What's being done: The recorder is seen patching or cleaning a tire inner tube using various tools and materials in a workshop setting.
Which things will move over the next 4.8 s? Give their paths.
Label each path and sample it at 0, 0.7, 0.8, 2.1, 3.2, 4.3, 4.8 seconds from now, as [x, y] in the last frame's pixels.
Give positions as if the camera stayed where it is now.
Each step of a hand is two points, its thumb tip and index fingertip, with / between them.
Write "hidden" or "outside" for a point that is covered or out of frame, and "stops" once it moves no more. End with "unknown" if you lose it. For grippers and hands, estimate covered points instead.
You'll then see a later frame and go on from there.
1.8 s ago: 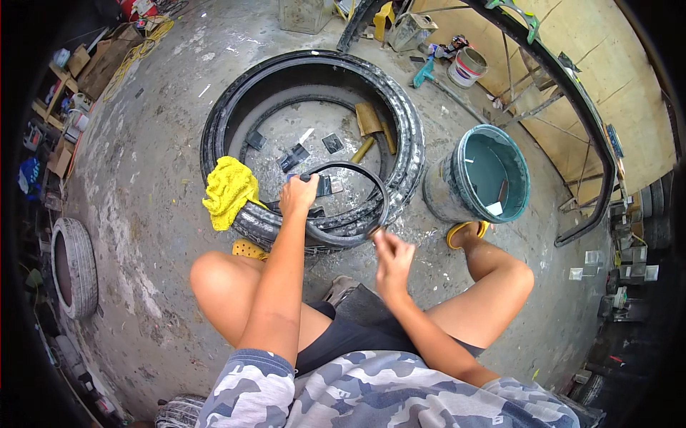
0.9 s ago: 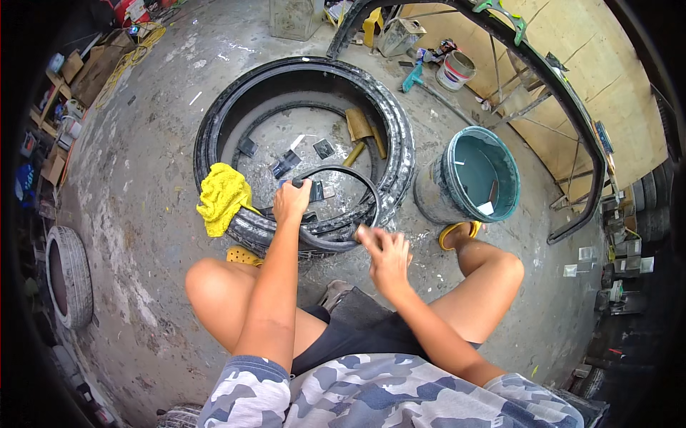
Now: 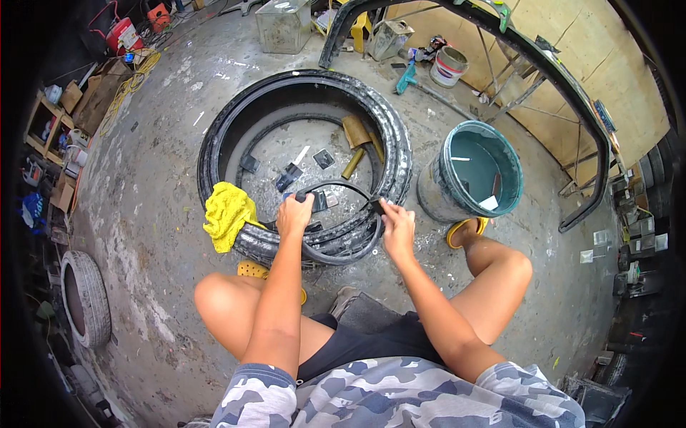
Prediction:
black plastic ring: [338, 223] [339, 222] [339, 222] [337, 224] [337, 222] [334, 221] [320, 223]
orange wooden sanding block: [379, 204] [385, 215] [385, 215] [326, 266] [378, 212] [392, 215] [375, 237]
right hand: [386, 218]/[381, 199] [385, 237]/[381, 218] [386, 238]/[383, 218] [355, 274]/[332, 264] [387, 234]/[380, 214] [387, 237]/[385, 215] [372, 258]/[365, 233]

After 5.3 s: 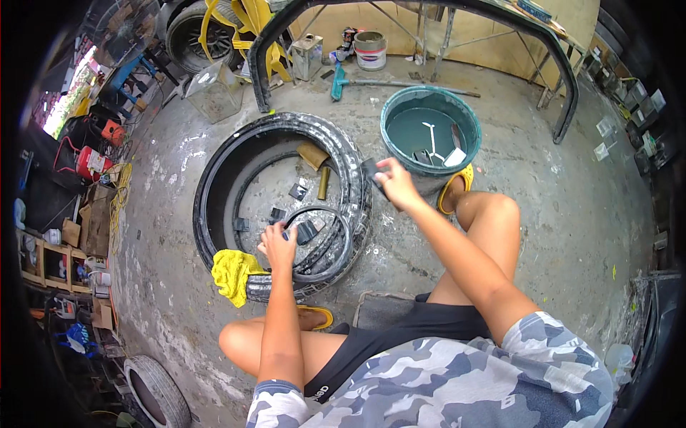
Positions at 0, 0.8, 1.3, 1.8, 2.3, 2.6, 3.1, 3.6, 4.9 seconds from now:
black plastic ring: [317, 242] [302, 227] [299, 203] [315, 201] [313, 205] [311, 206] [308, 211] [300, 210] [321, 215]
orange wooden sanding block: [372, 172] [422, 150] [414, 139] [405, 126] stops
black sandpaper sheet with brown backing: hidden hidden [415, 141] [418, 157] [417, 169] [410, 169] [407, 161] [392, 129] [404, 147]
left hand: [297, 226]/[285, 223] [333, 239]/[320, 226] [328, 232]/[316, 216] [333, 236]/[326, 223] [335, 233]/[331, 221] [333, 236]/[330, 224] [335, 232]/[329, 217] [319, 208]/[318, 210] [351, 231]/[336, 225]
right hand: [378, 175]/[381, 165] [425, 136]/[420, 139] [430, 125]/[426, 129] [410, 152]/[410, 150] [412, 165]/[416, 159] [402, 168]/[403, 167] [407, 155]/[407, 155] [390, 129]/[383, 128] [400, 142]/[395, 142]

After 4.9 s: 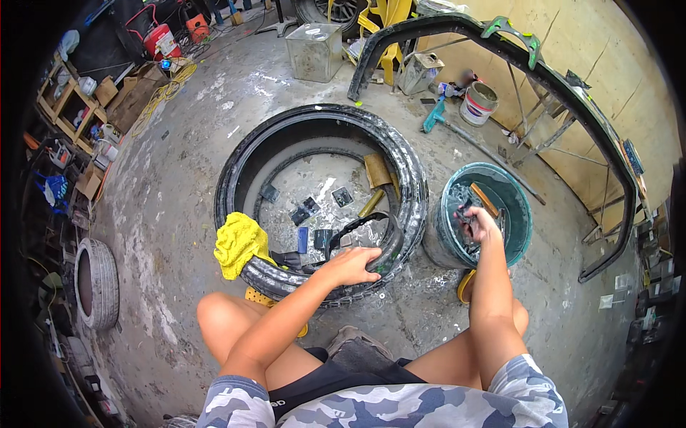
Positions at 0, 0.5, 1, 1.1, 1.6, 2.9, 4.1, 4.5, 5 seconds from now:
black plastic ring: [362, 242] [367, 242] [368, 242] [362, 242] [347, 230] [329, 195] [341, 219] [356, 211] [364, 210]
black sandpaper sheet with brown backing: [467, 219] [430, 207] [477, 235] [472, 239] [412, 219] [455, 190] [463, 222] [400, 205] [487, 210]
left hand: [382, 274]/[371, 259] [386, 277]/[377, 262] [398, 274]/[395, 251] [395, 272]/[392, 248] [381, 242]/[370, 229] [341, 180]/[326, 162] [362, 212]/[362, 212] [378, 217]/[374, 199] [373, 223]/[375, 207]
right hand: [467, 213]/[462, 210] [435, 202]/[435, 198] [475, 238]/[475, 236] [471, 234]/[469, 232] [410, 215]/[406, 213] [453, 191]/[453, 189] [467, 221]/[462, 219] [404, 202]/[400, 199] [483, 202]/[480, 199]

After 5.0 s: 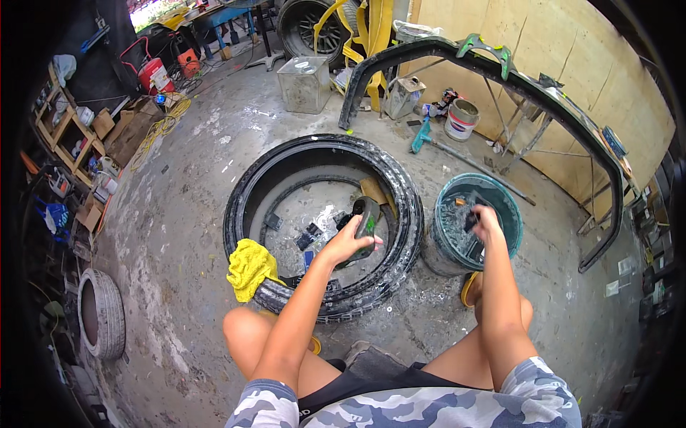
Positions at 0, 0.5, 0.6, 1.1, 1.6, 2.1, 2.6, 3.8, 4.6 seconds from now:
black plastic ring: [361, 228] [363, 249] [363, 252] [373, 253] [370, 253] [368, 250] [349, 238] [365, 278] [364, 285]
black sandpaper sheet with brown backing: [474, 215] [469, 234] [459, 226] [472, 206] [465, 238] [404, 246] [454, 217] [455, 214] [386, 178]
left hand: [370, 238]/[370, 224] [362, 289]/[367, 275] [364, 292]/[371, 279] [370, 300]/[382, 290] [392, 299]/[403, 271] [402, 289]/[396, 281] [378, 245]/[377, 230] [390, 311]/[383, 292] [312, 224]/[307, 219]
right hand: [469, 209]/[466, 206] [460, 230]/[454, 228] [458, 223]/[454, 222] [470, 206]/[469, 203] [464, 233]/[462, 231] [404, 243]/[402, 242] [458, 217]/[450, 205] [455, 218]/[451, 204] [395, 170]/[386, 159]

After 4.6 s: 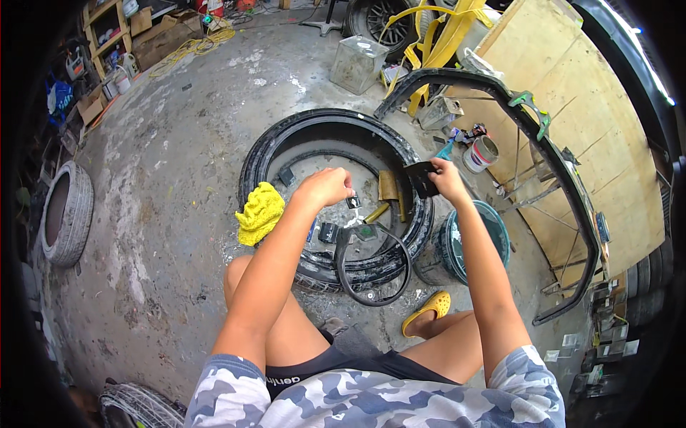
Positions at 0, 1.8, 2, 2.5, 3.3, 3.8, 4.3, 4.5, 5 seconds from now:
black sandpaper sheet with brown backing: [421, 179] [380, 183] [374, 189] [395, 192] [402, 219] [404, 217] [399, 211] [400, 206] [401, 203]
left hand: [351, 193]/[345, 186] [369, 184]/[371, 170] [375, 182]/[373, 176] [383, 177]/[382, 172] [403, 207]/[400, 202] [401, 196]/[396, 195] [391, 192]/[389, 189] [390, 188]/[387, 186] [389, 182]/[387, 179]
right hand: [432, 175]/[427, 163] [385, 190]/[383, 177] [393, 201]/[387, 177] [412, 191]/[412, 181] [409, 212]/[411, 208] [415, 215]/[417, 216] [415, 218]/[417, 214] [417, 214]/[415, 213] [424, 205]/[417, 212]

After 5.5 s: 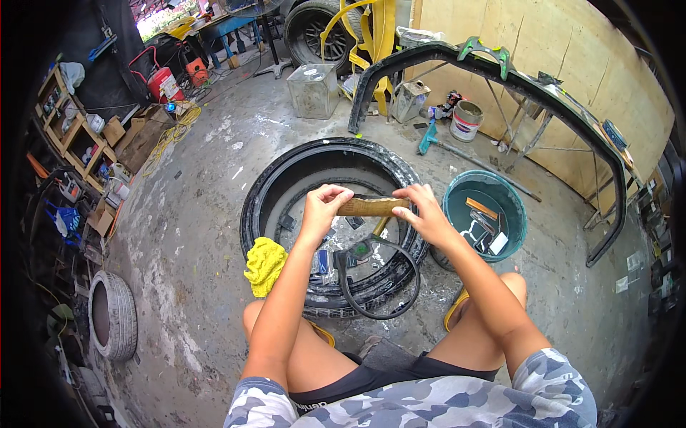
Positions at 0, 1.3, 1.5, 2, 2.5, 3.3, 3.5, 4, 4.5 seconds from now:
black sandpaper sheet with brown backing: [372, 207] [379, 247] [377, 246] [373, 250] [381, 249] [387, 229] [380, 214] [391, 246] [388, 249]
left hand: [352, 195]/[351, 194] [381, 218]/[378, 211] [381, 219]/[377, 215] [380, 217]/[376, 213] [382, 224]/[376, 217] [375, 217]/[367, 210] [373, 209]/[360, 196] [382, 223]/[381, 216] [383, 219]/[383, 223]
right hand: [397, 208]/[399, 200] [389, 214]/[389, 214] [388, 217]/[387, 220] [390, 214]/[387, 219] [389, 214]/[387, 220] [391, 202]/[396, 200] [376, 229]/[383, 211] [394, 220]/[394, 218] [389, 224]/[393, 221]

